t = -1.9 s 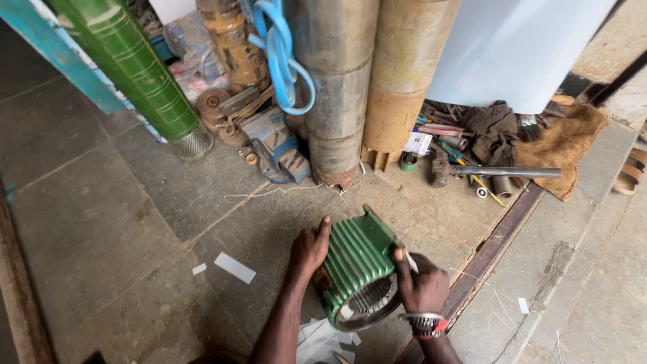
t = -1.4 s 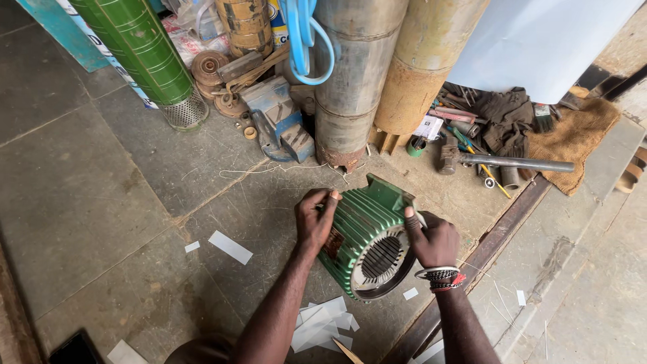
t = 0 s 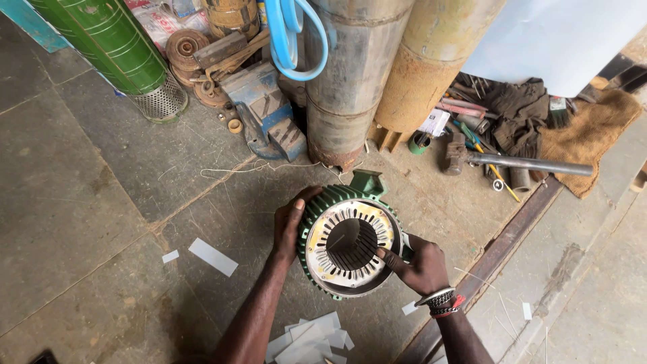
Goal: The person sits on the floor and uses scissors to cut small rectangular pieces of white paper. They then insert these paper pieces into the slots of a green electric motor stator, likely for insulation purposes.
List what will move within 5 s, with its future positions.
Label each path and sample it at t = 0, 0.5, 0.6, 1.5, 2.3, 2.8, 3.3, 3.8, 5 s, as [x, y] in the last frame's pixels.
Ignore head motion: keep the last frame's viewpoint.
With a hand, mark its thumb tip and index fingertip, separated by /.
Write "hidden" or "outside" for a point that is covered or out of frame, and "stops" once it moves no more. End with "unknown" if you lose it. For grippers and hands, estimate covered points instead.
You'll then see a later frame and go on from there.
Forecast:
green electric motor stator: [350, 239] [346, 238] [346, 238] [349, 247] [352, 276] stops
white paper strip: [405, 240] [404, 241] [404, 238] [404, 248] [452, 301] outside outside outside hidden
left hand: [299, 202]/[315, 190] [296, 200]/[314, 195] [296, 200]/[315, 196] [303, 209]/[317, 213] [301, 265]/[296, 248] outside outside outside outside
right hand: [380, 255]/[399, 254] [380, 255]/[400, 259] [378, 252]/[397, 255] [381, 257]/[407, 269] [425, 312]/[447, 280] outside outside outside [413, 289]/[414, 285]

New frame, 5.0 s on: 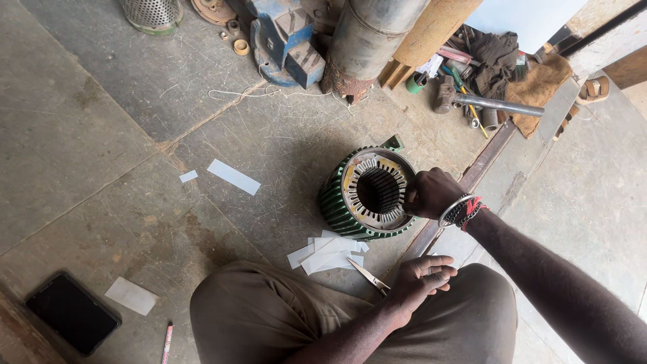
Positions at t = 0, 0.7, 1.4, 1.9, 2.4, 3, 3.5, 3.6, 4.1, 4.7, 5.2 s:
left hand: [447, 274]/[450, 262] [440, 266]/[444, 256] [440, 266]/[441, 245] [444, 257]/[411, 209] [441, 251]/[411, 203] [433, 252]/[411, 206] [377, 221]/[377, 203] [362, 211]/[359, 194] [341, 196]/[339, 183] [339, 196]/[339, 183] [327, 162]/[327, 157]
right hand: [410, 206]/[410, 204] [402, 202]/[406, 195] [404, 207]/[409, 205] [399, 197]/[405, 194] [406, 208]/[412, 198] [415, 208]/[422, 199] [410, 207]/[406, 194] [406, 205]/[404, 195] [401, 205]/[402, 198] [405, 205]/[402, 202] [408, 178]/[408, 169]

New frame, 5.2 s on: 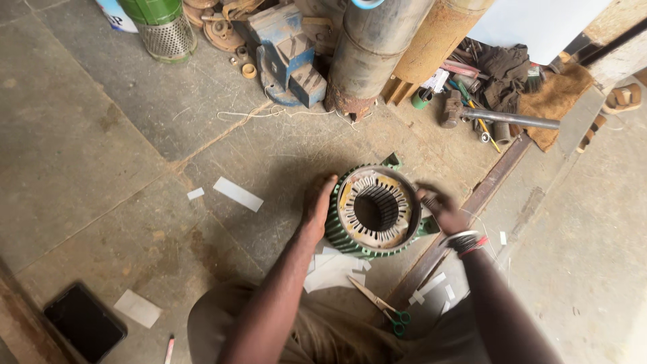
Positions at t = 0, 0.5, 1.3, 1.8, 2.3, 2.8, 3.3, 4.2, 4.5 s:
green electric motor stator: [373, 210] [358, 211] [348, 199] [350, 201] [354, 192] [353, 189] stops
white paper strip: hidden hidden [356, 240] [364, 243] [366, 229] [366, 223] [366, 221] hidden hidden
left hand: [331, 179]/[333, 173] [325, 167]/[336, 170] [345, 197]/[345, 177] [355, 211]/[356, 185] [353, 184]/[352, 161] [351, 176]/[351, 154] stops
right hand: [415, 193]/[416, 185] [395, 217]/[398, 184] [372, 232]/[382, 198] [379, 231]/[379, 200] [372, 234]/[388, 196] [370, 228]/[380, 198] [367, 224]/[380, 197] stops

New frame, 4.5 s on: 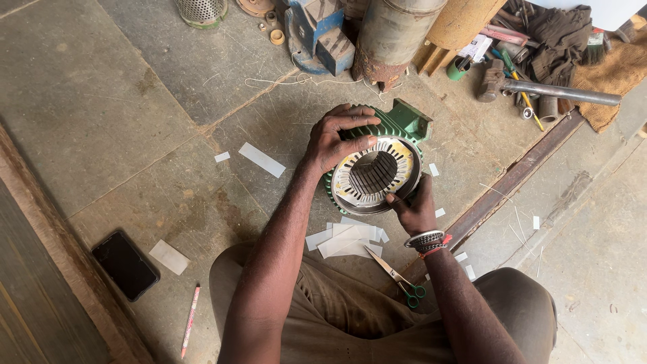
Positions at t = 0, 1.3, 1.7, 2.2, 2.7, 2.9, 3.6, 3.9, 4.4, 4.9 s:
green electric motor stator: [376, 160] [381, 162] [376, 160] [366, 162] [367, 163] [369, 163] [376, 164] [376, 159] [368, 157] [388, 166]
left hand: [376, 144]/[376, 122] [381, 147]/[382, 124] [375, 143]/[377, 121] [362, 151]/[358, 114] [361, 152]/[355, 116] [364, 155]/[356, 119] [370, 159]/[360, 121] [372, 157]/[354, 120] [371, 174]/[350, 128] [418, 208]/[391, 160]
right hand: [387, 196]/[406, 176] [395, 200]/[411, 177] [397, 179]/[411, 168] [405, 176]/[406, 161] [415, 177]/[406, 160] [415, 177]/[406, 160] [417, 178]/[404, 168] [420, 166]/[406, 154] [414, 152]/[407, 147] [423, 174]/[435, 158]

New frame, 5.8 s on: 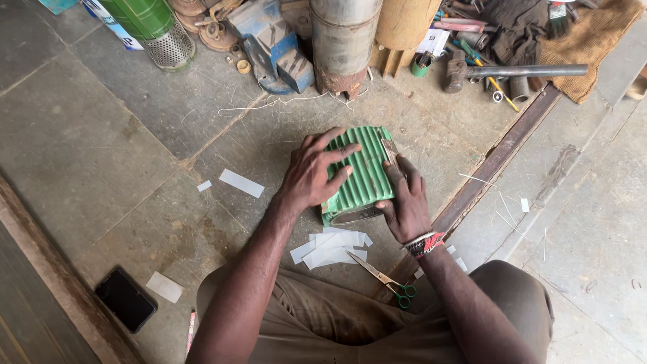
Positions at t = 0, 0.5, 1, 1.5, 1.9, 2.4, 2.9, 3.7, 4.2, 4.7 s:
green electric motor stator: [358, 174] [348, 155] [356, 155] [360, 154] [363, 155] [364, 154] [365, 155] [365, 157] [360, 158] [359, 158]
green-handled scissors: [385, 280] [385, 280] [385, 280] [378, 279] [395, 217] [383, 197] [381, 193] [370, 206] [374, 194] [368, 191]
left hand: [349, 171]/[353, 148] [342, 153]/[330, 100] [345, 156]/[337, 101] [355, 159]/[342, 103] [361, 163]/[346, 104] [361, 164]/[346, 106] [365, 165]/[349, 104] [361, 169]/[351, 105] [354, 167]/[351, 104] [352, 167]/[348, 106]
right hand: [375, 199]/[390, 158] [354, 128]/[361, 104] [380, 192]/[383, 190] [390, 283]/[392, 275] [402, 231]/[404, 212] [394, 211]/[385, 193] [399, 207]/[386, 192] [376, 218]/[373, 202] [405, 222]/[387, 206] [388, 208]/[381, 189]

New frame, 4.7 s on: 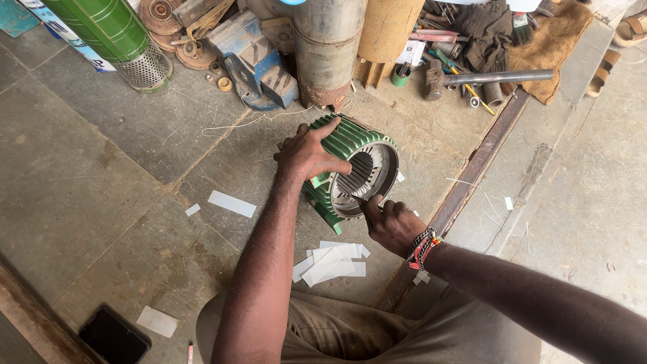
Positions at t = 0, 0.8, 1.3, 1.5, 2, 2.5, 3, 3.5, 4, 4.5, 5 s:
green electric motor stator: [350, 170] [350, 170] [349, 169] [348, 170] [345, 169] [343, 173] [349, 179] [339, 184] [327, 177] [330, 179] [343, 179]
green-handled scissors: [362, 202] [360, 202] [357, 203] [358, 204] [371, 221] [415, 186] [432, 205] stops
left hand: [343, 179]/[334, 119] [344, 178]/[331, 119] [345, 177]/[331, 118] [340, 177]/[329, 119] [337, 178]/[326, 118] [328, 183]/[322, 124] [337, 202]/[335, 135] [288, 222]/[346, 170] [336, 175]/[318, 136] [337, 176]/[331, 149] [344, 234]/[349, 165]
right hand: [381, 216]/[373, 198] [374, 232]/[364, 202] [375, 239]/[363, 200] [375, 239]/[363, 201] [385, 241]/[372, 218] [403, 203]/[400, 176] [384, 207]/[398, 169] [352, 250]/[375, 202] [360, 220]/[368, 188] [338, 250]/[334, 236] [386, 201]/[389, 195]

